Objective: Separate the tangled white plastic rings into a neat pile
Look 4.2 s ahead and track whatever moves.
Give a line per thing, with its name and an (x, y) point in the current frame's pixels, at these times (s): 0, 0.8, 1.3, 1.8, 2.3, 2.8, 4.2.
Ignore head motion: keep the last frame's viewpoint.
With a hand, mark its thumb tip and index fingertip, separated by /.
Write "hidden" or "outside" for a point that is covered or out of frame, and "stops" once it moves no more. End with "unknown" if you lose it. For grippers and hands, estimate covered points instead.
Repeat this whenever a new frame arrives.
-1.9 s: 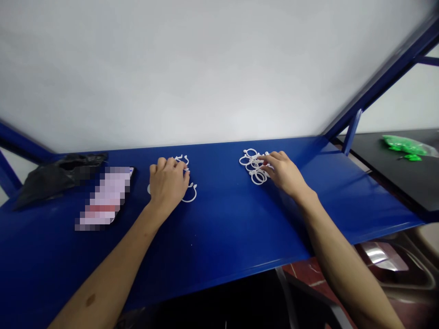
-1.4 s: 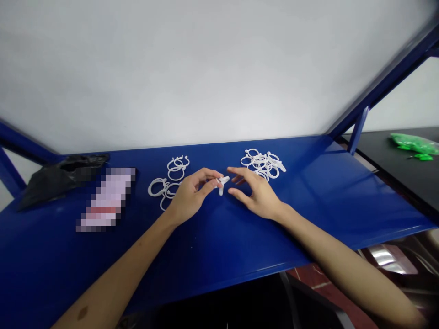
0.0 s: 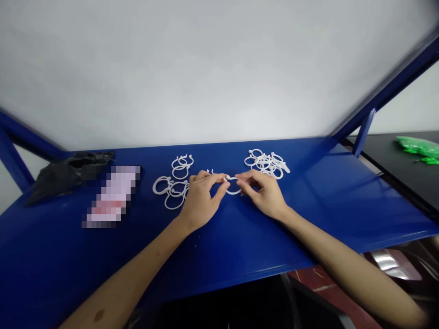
white plastic ring: (233, 186) (240, 180) (273, 155) hidden hidden hidden hidden
white plastic ring: (208, 173) (208, 173) (211, 178) (212, 173) (227, 178) (228, 187) (266, 157)
white plastic ring: hidden hidden hidden hidden (177, 189) (177, 189) (198, 193)
left hand: (226, 182)/(228, 178) (225, 182)/(227, 172) (214, 184)/(213, 183) (213, 179)/(214, 183) (226, 184)/(227, 182) (223, 180)/(229, 176) (199, 183)/(199, 187)
right hand: (238, 181)/(237, 179) (245, 175)/(240, 176) (269, 151)/(268, 152) (264, 146)/(263, 147) (233, 179)/(230, 180) (234, 186)/(232, 188) (261, 152)/(260, 153)

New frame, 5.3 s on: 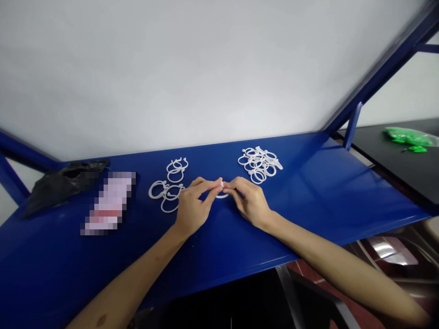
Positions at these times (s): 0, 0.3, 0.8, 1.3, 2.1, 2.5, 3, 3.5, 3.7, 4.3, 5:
white plastic ring: (222, 189) (264, 163) (283, 164) (280, 158) (282, 165) (282, 165) (282, 165) (282, 165) (282, 165) (282, 165) hidden
white plastic ring: (175, 175) (177, 174) (179, 173) (182, 172) (202, 183) (217, 183) (220, 185) (221, 182) (219, 187) (241, 171) (282, 164)
white plastic ring: hidden hidden hidden hidden (198, 202) (203, 213) stops
left hand: (221, 185)/(224, 182) (209, 179)/(211, 168) (189, 175)/(187, 171) (186, 174)/(185, 170) (205, 175)/(205, 178) (218, 184)/(217, 182) (212, 175)/(211, 173) (217, 179)/(215, 172) (217, 180)/(218, 180) (211, 189)/(222, 182) (209, 202)/(211, 205)
right hand: (226, 189)/(222, 192) (259, 158)/(256, 159) (284, 160)/(282, 159) (285, 154)/(285, 154) (233, 177)/(230, 167) (221, 184)/(220, 186) (230, 181)/(217, 177) (227, 177)/(223, 175) (225, 181)/(222, 183) (245, 167)/(238, 171) (282, 161)/(281, 156)

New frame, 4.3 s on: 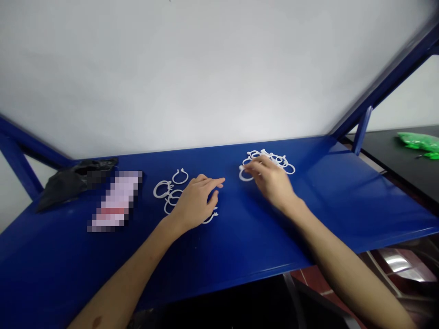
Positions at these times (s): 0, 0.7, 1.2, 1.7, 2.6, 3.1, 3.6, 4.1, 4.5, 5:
white plastic ring: (246, 173) (287, 167) hidden hidden hidden hidden hidden hidden hidden hidden
white plastic ring: (209, 215) (209, 212) (218, 192) (225, 186) (260, 170) (282, 161) hidden hidden hidden hidden
white plastic ring: (180, 176) (180, 176) (180, 176) (180, 176) (184, 176) (186, 175) (209, 172) (227, 186) (227, 189) (225, 193)
left hand: (215, 191)/(226, 184) (213, 204)/(214, 207) (214, 187)/(216, 185) (220, 184)/(224, 177) (202, 176)/(198, 169) (189, 178)/(187, 183) (211, 179)/(211, 184) (222, 189)/(222, 187) (223, 188)/(226, 184) (223, 191)/(226, 193)
right hand: (250, 169)/(242, 173) (287, 165)/(286, 159) (268, 161)/(267, 155) (228, 184)/(227, 185) (255, 167)/(249, 169) (280, 156)/(279, 155) (247, 173)/(246, 166) (232, 184)/(229, 185) (232, 189)/(224, 187) (231, 195)/(224, 191)

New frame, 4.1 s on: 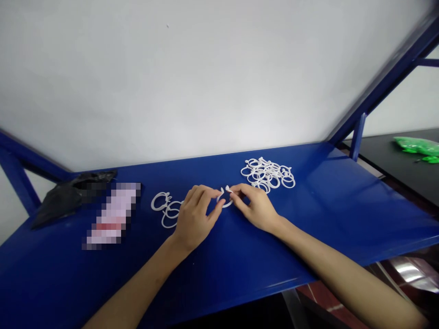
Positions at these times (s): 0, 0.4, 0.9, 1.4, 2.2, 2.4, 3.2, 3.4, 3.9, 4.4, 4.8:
white plastic ring: (225, 197) (225, 201) (223, 205) (270, 174) hidden hidden hidden hidden hidden hidden hidden
white plastic ring: (174, 209) (174, 209) (174, 209) (174, 210) (175, 210) (181, 202) (217, 200) (219, 204) (221, 208) (288, 178) (284, 191)
white plastic ring: (170, 219) (170, 219) (170, 219) (170, 219) (170, 219) (170, 219) (170, 219) (170, 219) (170, 219) (174, 215) (190, 209)
left hand: (221, 200)/(221, 198) (221, 199)/(225, 194) (222, 201)/(225, 204) (181, 193)/(186, 184) (181, 200)/(184, 200) (186, 194)/(185, 197) (215, 192)/(216, 187) (220, 196)/(222, 193) (220, 200)/(224, 197) (175, 210)/(185, 202) (196, 200)/(196, 204)
right hand: (231, 195)/(228, 195) (231, 200)/(223, 197) (230, 206)/(223, 201) (268, 172)/(262, 170) (266, 173)/(263, 168) (254, 181)/(249, 177) (226, 204)/(224, 193) (228, 201)/(226, 201) (229, 206)/(225, 206) (287, 169)/(283, 170) (279, 168)/(276, 161)

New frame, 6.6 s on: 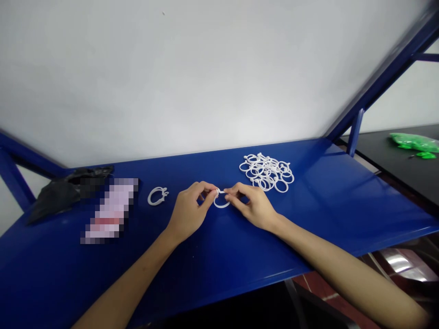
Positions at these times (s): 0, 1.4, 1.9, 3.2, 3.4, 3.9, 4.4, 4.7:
white plastic ring: (222, 198) (244, 180) (284, 170) hidden hidden hidden hidden hidden
white plastic ring: (157, 195) hidden (162, 195) (227, 198) (233, 195) (232, 194) (222, 200) (222, 204)
white plastic ring: (156, 196) hidden (162, 198) (207, 195) (200, 193) (207, 191) stops
left hand: (215, 190)/(216, 193) (189, 187)/(196, 180) (162, 189)/(171, 186) (206, 190)/(210, 190) (201, 189)/(202, 187) (212, 191)/(214, 191) (218, 193)/(222, 200) (218, 197)/(221, 205)
right hand: (227, 196)/(229, 200) (246, 176)/(240, 177) (281, 166)/(280, 166) (231, 194)/(228, 191) (235, 188)/(234, 189) (235, 186)/(235, 187) (228, 198)/(229, 201) (229, 202)/(226, 207)

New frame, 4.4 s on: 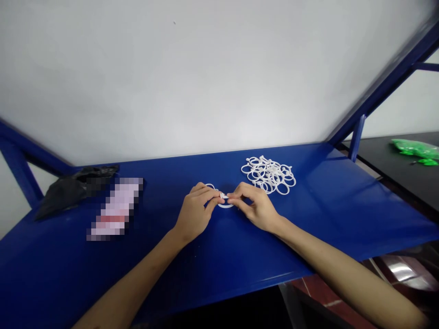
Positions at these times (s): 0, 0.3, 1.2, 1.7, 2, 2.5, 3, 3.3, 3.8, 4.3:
white plastic ring: (226, 200) (225, 205) (242, 201) (241, 201) (241, 200) (279, 172) hidden hidden hidden hidden
white plastic ring: (209, 188) (209, 188) (209, 188) (210, 203) (213, 200) (212, 198) (213, 199) (218, 195) (222, 196) (226, 197)
left hand: (220, 194)/(224, 200) (221, 197)/(224, 205) (208, 195)/(220, 187) (211, 194)/(208, 196) (212, 193)/(210, 193) (210, 191)/(209, 191) (211, 190)/(211, 190) (214, 188)/(214, 185) (217, 188)/(217, 186) (220, 192)/(221, 192)
right hand: (230, 199)/(231, 202) (232, 203)/(228, 207) (241, 198)/(237, 198) (241, 196)/(239, 196) (242, 194)/(241, 195) (272, 166)/(271, 169) (268, 168)/(266, 164) (219, 189)/(217, 185) (225, 191)/(224, 192) (227, 192)/(223, 193)

